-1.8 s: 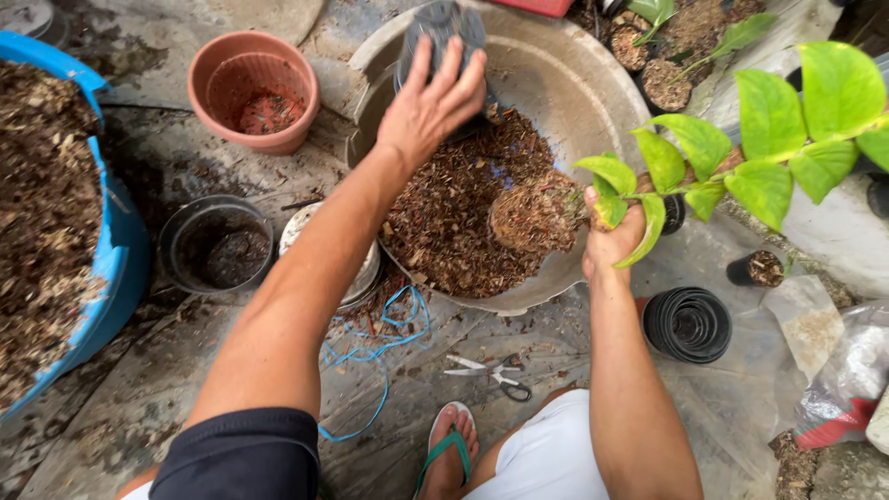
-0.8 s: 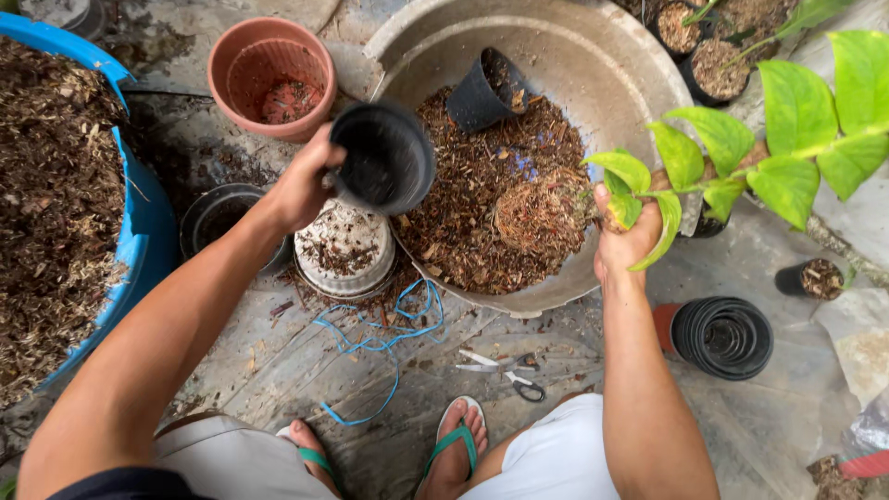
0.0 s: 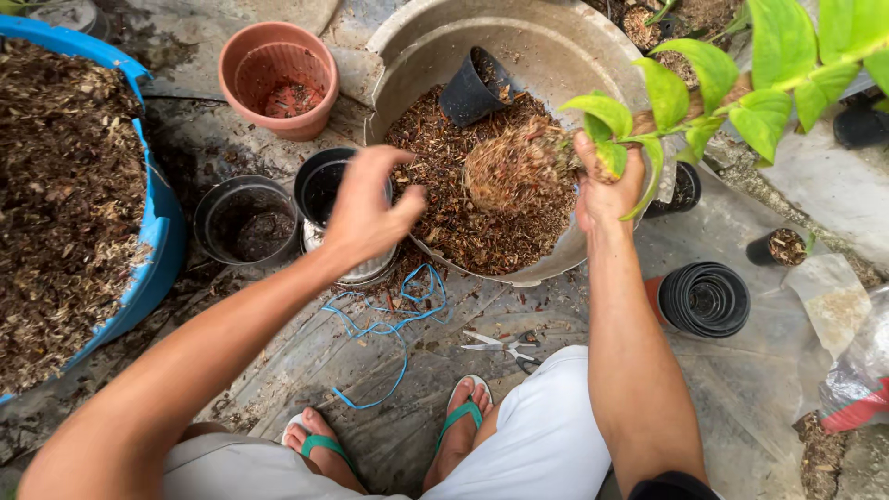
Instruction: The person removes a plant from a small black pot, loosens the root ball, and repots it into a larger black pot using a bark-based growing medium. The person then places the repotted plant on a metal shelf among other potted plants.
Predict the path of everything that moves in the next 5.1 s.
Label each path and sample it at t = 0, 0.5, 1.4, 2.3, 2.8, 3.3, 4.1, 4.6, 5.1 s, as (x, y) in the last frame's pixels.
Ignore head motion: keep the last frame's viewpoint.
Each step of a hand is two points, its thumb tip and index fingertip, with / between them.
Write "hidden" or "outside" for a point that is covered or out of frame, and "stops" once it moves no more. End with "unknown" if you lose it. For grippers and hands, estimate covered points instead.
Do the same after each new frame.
leafy plant on a support pole: (694, 111) (714, 118) (671, 105) (688, 108) (682, 108) (694, 117) (681, 113) (690, 119) (688, 118)
left hand: (412, 195)/(401, 157) (499, 185)/(472, 140) (482, 185)/(471, 157) (471, 177)/(461, 160) (466, 177)/(446, 166) (469, 181)/(458, 162) (505, 205)/(486, 184) (483, 210)/(471, 169) (459, 214)/(463, 199)
right hand: (577, 138)/(609, 115) (592, 140)/(615, 123) (557, 142)/(582, 122) (573, 139)/(597, 121) (571, 140)/(595, 125) (590, 135)/(616, 119) (572, 134)/(602, 117) (589, 134)/(616, 120) (584, 137)/(611, 118)

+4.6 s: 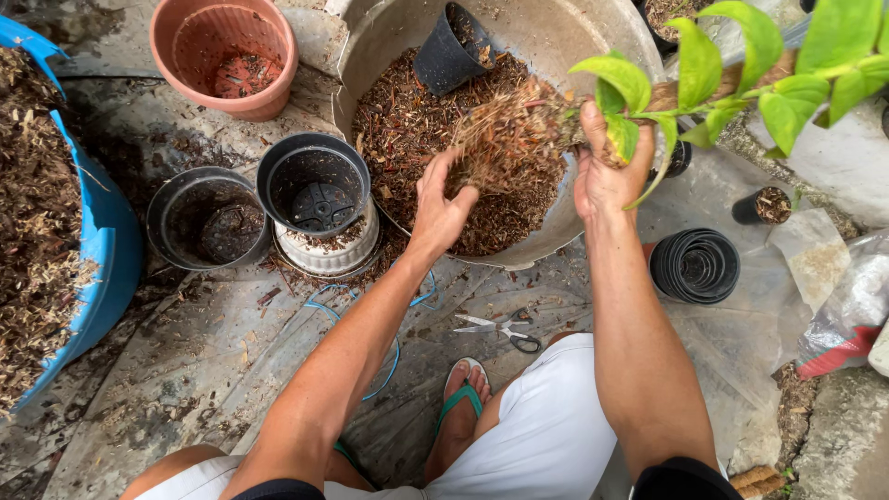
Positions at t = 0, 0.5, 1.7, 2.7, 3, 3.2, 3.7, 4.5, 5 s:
leafy plant on a support pole: (702, 90) (699, 90) (656, 80) (662, 82) (646, 82) (648, 80) (642, 83) (652, 82) (664, 85)
left hand: (470, 196)/(455, 150) (443, 199)/(447, 181) (477, 163)/(475, 106) (469, 153)/(445, 113) (469, 158)/(451, 121) (454, 147)/(435, 116) (474, 163)/(444, 107) (489, 181)/(453, 128) (475, 171)/(453, 136)
right hand: (588, 110)/(616, 92) (582, 115)/(611, 91) (534, 129)/(546, 105) (545, 124)/(558, 104) (530, 129)/(544, 106) (530, 128)/(541, 105) (529, 129)/(544, 106) (540, 125)/(560, 104) (550, 123)/(570, 102)

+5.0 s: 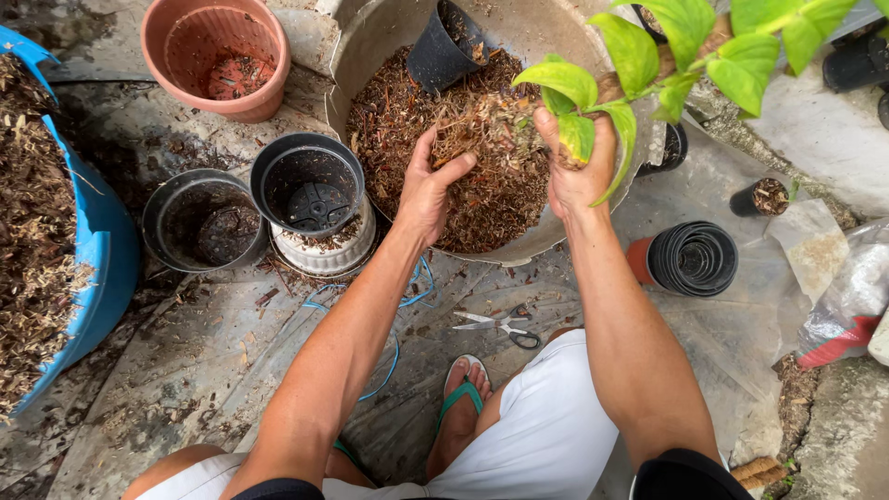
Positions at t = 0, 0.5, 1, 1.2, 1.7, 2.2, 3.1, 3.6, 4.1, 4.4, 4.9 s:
left hand: (469, 167)/(446, 132) (473, 169)/(445, 135) (486, 178)/(444, 138) (475, 188)/(441, 136) (474, 188)/(456, 157) (471, 187)/(454, 157) (474, 191)/(460, 165) (471, 189)/(461, 160) (467, 190)/(464, 158) (455, 188)/(446, 155) (458, 170)/(435, 127)
right hand: (541, 117)/(562, 94) (538, 117)/(558, 96) (532, 116)/(553, 95) (541, 115)/(561, 92) (540, 115)/(564, 91) (517, 121)/(537, 101) (518, 124)/(538, 102) (519, 126)/(538, 104) (523, 125)/(544, 103) (536, 125)/(558, 100) (531, 133)/(543, 107)

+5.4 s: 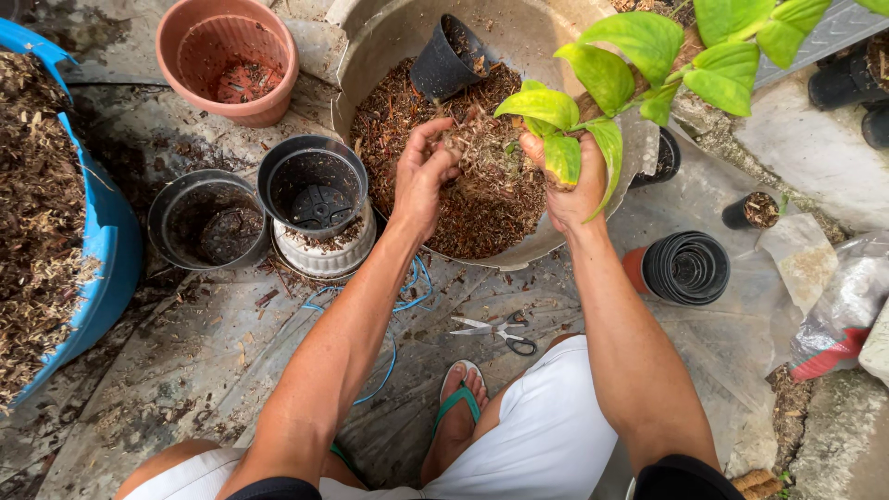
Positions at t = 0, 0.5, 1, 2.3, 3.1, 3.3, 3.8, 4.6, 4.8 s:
leafy plant on a support pole: (636, 89) (648, 89) (650, 100) (620, 108) (631, 101) (635, 100) (627, 98) (548, 46) (521, 41)
left hand: (463, 149)/(451, 119) (472, 172)/(465, 133) (450, 148)/(451, 122) (479, 213)/(472, 140) (449, 202)/(443, 183) (441, 195)/(440, 174) (455, 204)/(441, 169) (490, 197)/(448, 136) (461, 182)/(436, 131)
right hand: (526, 139)/(540, 114) (540, 137)/(553, 113) (555, 153)/(570, 125) (527, 154)/(534, 126) (534, 147)/(548, 120) (537, 144)/(551, 115) (533, 146)/(549, 116) (470, 144)/(502, 109) (443, 154)/(483, 115)

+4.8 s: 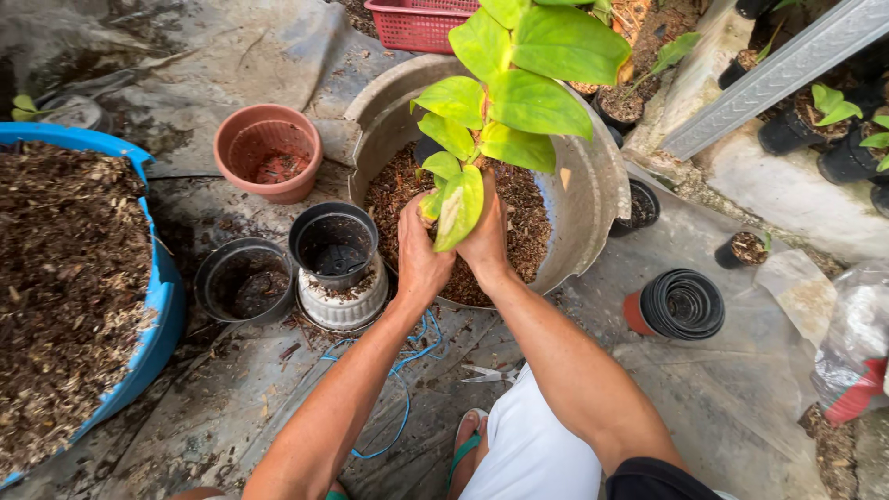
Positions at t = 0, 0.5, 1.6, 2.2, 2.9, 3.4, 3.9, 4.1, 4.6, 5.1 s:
leafy plant on a support pole: (486, 118) (427, 116) (358, 141) (329, 156) (287, 166) (318, 157) (301, 146) (302, 149) (287, 149) (261, 160)
left hand: (453, 227)/(429, 187) (406, 221)/(395, 176) (355, 274)/(351, 233) (342, 254)/(341, 213) (315, 226)/(307, 177) (341, 195)/(326, 150) (325, 189)/(315, 142) (324, 195)/(319, 154) (308, 186)/(294, 158) (296, 199)/(282, 175)
right hand: (434, 203)/(463, 171) (387, 209)/(415, 145) (335, 237)/(354, 193) (353, 227)/(358, 173) (368, 248)/(355, 181) (401, 197)/(393, 168) (397, 183)/(380, 155) (392, 184)/(383, 152) (371, 176)/(373, 141) (347, 186)/(346, 154)

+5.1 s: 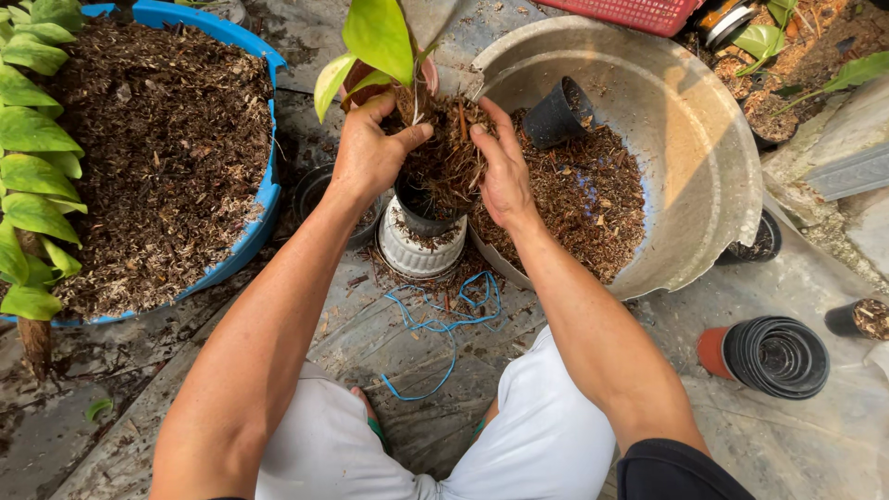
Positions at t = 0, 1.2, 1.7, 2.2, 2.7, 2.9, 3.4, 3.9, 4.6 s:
black plastic pot: (428, 203) (428, 203) (428, 203) (428, 203) (428, 203) (428, 203) (434, 203) (414, 200) (408, 196)
leafy plant on a support pole: (406, 83) (392, 103) (407, 110) (447, 104) (444, 109) (467, 102) (480, 102) stops
left hand: (430, 131)/(421, 103) (428, 160)/(417, 146) (432, 173)/(415, 150) (435, 180)/(427, 157) (435, 186)/(428, 165) (438, 187)/(426, 163) (435, 208)/(427, 172) (408, 192)/(414, 173) (410, 194)/(419, 178)
right hand: (478, 131)/(481, 99) (444, 177)/(463, 131) (451, 192)/(459, 150) (458, 194)/(463, 159) (463, 130)/(466, 93) (450, 136)/(455, 105) (477, 154)/(468, 114) (479, 155)/(468, 118) (480, 153)/(464, 123)

